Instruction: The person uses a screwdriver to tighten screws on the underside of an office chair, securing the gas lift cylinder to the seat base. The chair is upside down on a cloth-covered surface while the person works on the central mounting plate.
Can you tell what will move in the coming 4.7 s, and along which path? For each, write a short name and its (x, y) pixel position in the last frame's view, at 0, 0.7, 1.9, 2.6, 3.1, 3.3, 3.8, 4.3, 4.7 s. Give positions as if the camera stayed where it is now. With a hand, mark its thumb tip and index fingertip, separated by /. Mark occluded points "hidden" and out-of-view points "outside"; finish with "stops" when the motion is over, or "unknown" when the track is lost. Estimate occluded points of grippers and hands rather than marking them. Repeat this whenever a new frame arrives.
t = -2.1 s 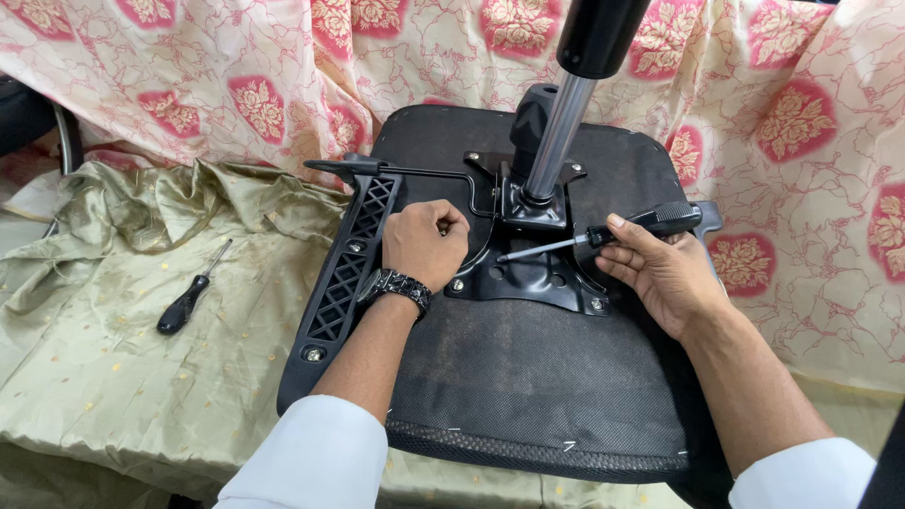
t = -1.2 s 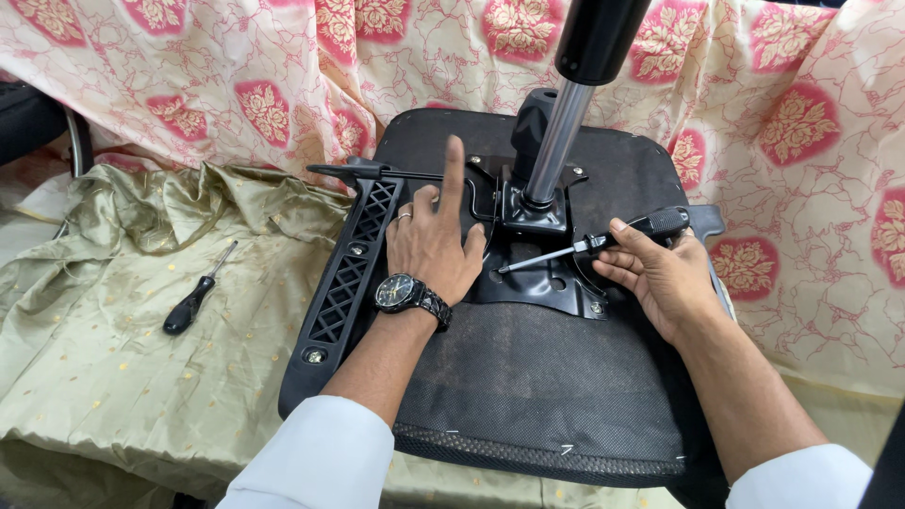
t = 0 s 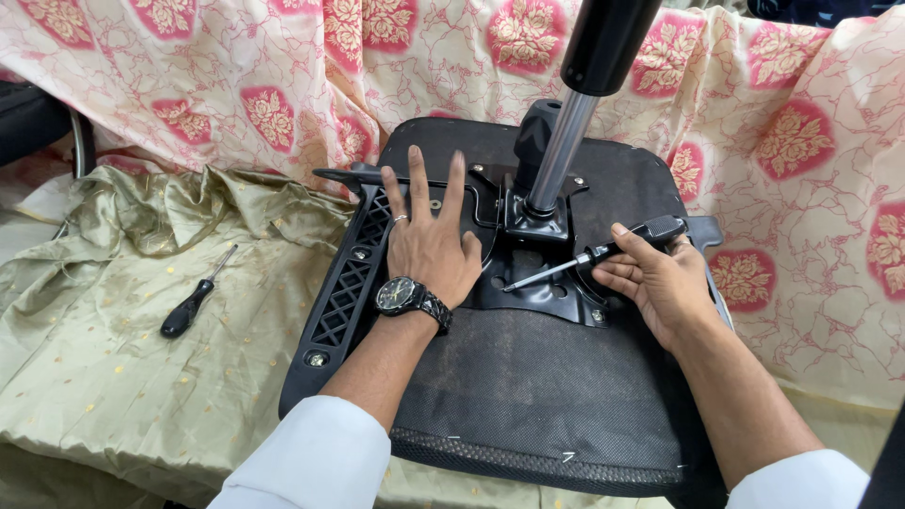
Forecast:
large black-handled screwdriver: (600, 254) (599, 253) (569, 236) (490, 198) (475, 203) (466, 201) (457, 207) stops
left hand: (461, 239)/(454, 155) (454, 229)/(449, 165) (419, 219)/(427, 193) (455, 295)/(452, 266) (447, 289)/(449, 271) (423, 291)/(449, 267) (434, 294)/(450, 273) (425, 286)/(446, 275) (438, 294)/(457, 279)
right hand: (622, 227)/(636, 234) (619, 223)/(624, 233) (565, 212)/(601, 191) (470, 200)/(515, 131) (454, 203)/(499, 136) (442, 202)/(486, 126) (438, 171)/(466, 116) (447, 165)/(458, 107) (450, 161)/(466, 120)

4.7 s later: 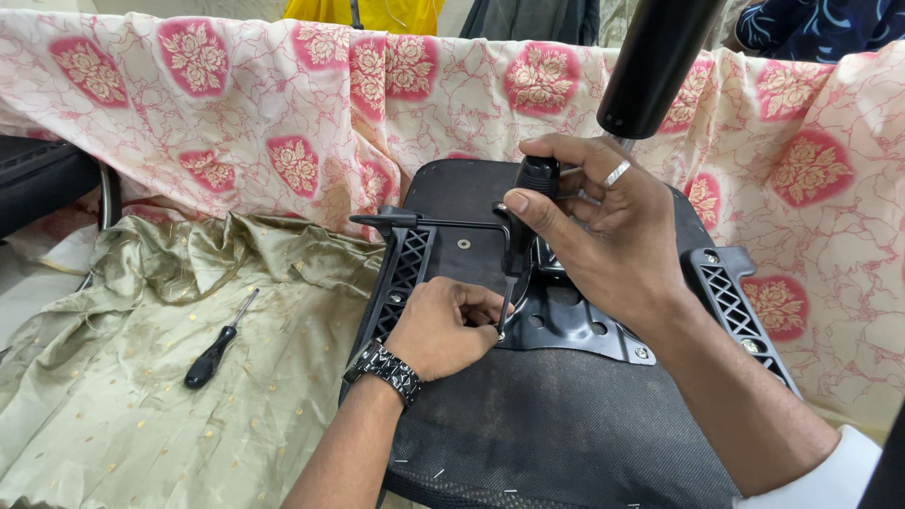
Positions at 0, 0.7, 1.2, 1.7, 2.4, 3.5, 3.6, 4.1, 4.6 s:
large black-handled screwdriver: (519, 243) (517, 245) (522, 248) (523, 248) (533, 253) (534, 253) (533, 256) (526, 261) (532, 256)
left hand: (488, 331)/(504, 313) (504, 324)/(505, 311) (508, 330)/(498, 312) (507, 331)/(491, 323) (508, 336)/(492, 331) stops
right hand: (515, 198)/(527, 155) (530, 198)/(533, 148) (541, 193)/(540, 146) (529, 195)/(544, 147) (562, 213)/(570, 161) (565, 203)/(568, 157) (560, 196)/(561, 151) (531, 211)/(550, 164) (559, 201)/(561, 157)

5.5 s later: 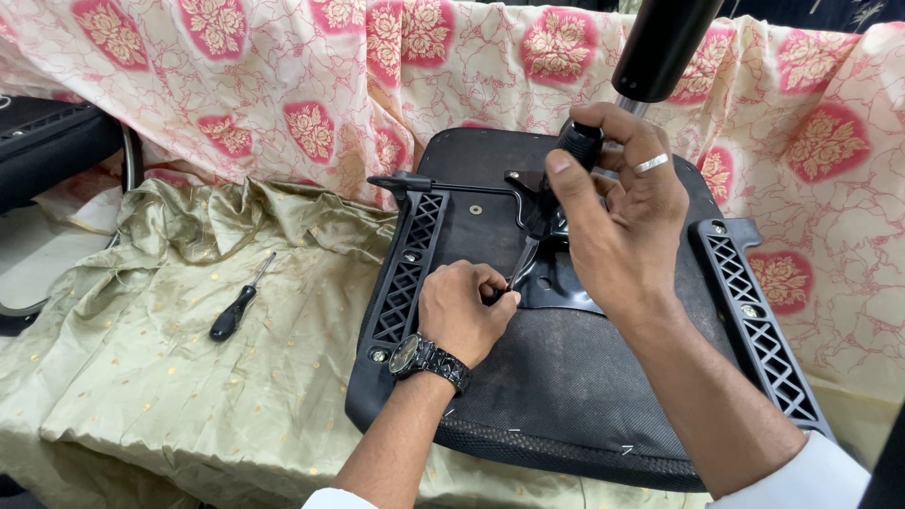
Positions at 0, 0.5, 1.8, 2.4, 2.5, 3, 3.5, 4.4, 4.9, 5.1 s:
right hand: (561, 166)/(579, 126) (559, 164)/(566, 121) (581, 142)/(580, 114) (561, 145)/(576, 105) (577, 148)/(576, 109) (550, 165)/(572, 125) (547, 155)/(566, 116) (568, 151)/(572, 116) (553, 162)/(575, 121) (570, 155)/(579, 110)

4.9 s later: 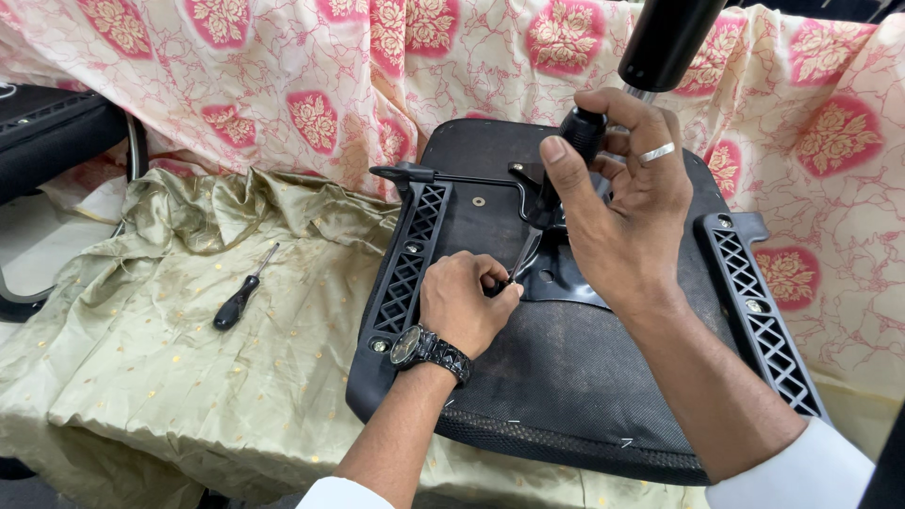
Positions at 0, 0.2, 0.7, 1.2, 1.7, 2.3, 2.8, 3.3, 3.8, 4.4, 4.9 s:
large black-handled screwdriver: (547, 198) (548, 191) (545, 193) (543, 198) (543, 195) (549, 202) (557, 211) (562, 204) (562, 204) (571, 198) (556, 192)
right hand: (557, 150)/(581, 108) (576, 143)/(586, 98) (560, 137)/(579, 84) (548, 151)/(572, 104) (548, 141)/(567, 88) (575, 144)/(586, 107) (571, 157)/(591, 115) (602, 154)/(597, 115) (570, 152)/(588, 108) (591, 151)/(608, 104) (560, 143)/(579, 94)

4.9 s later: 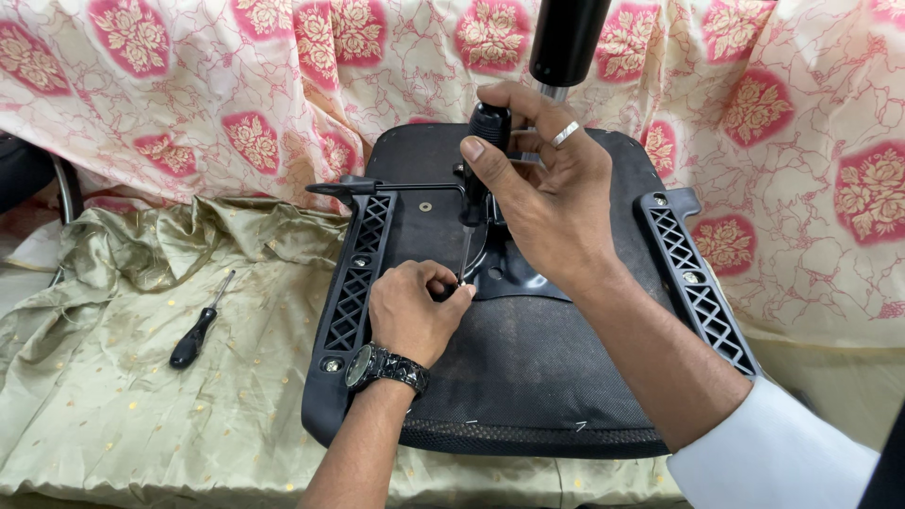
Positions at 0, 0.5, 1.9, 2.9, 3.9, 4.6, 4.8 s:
right hand: (470, 148)/(484, 98) (459, 139)/(470, 92) (466, 166)/(475, 112) (463, 130)/(465, 90) (452, 145)/(454, 107) (470, 148)/(487, 99) (492, 132)/(491, 82)

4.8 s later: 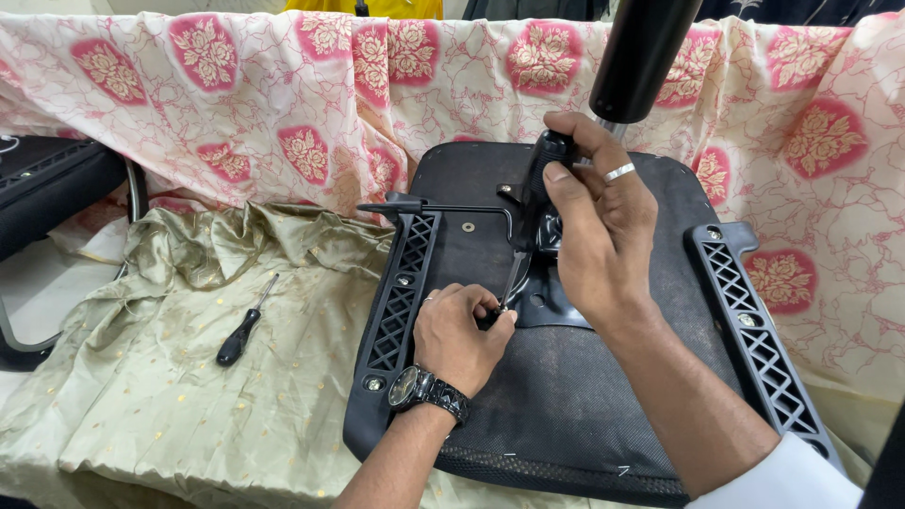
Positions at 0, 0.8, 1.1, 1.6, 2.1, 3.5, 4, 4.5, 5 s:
large black-handled screwdriver: (529, 221) (524, 220) (523, 225) (523, 223) (519, 224) (508, 224) (507, 222) (521, 224) (527, 219)
right hand: (548, 168)/(550, 118) (538, 168)/(539, 120) (520, 175)/(533, 128) (530, 159)/(539, 122) (513, 168)/(528, 132) (500, 166)/(512, 127) (518, 161)/(510, 127) (516, 170)/(535, 127) (542, 172)/(551, 120)

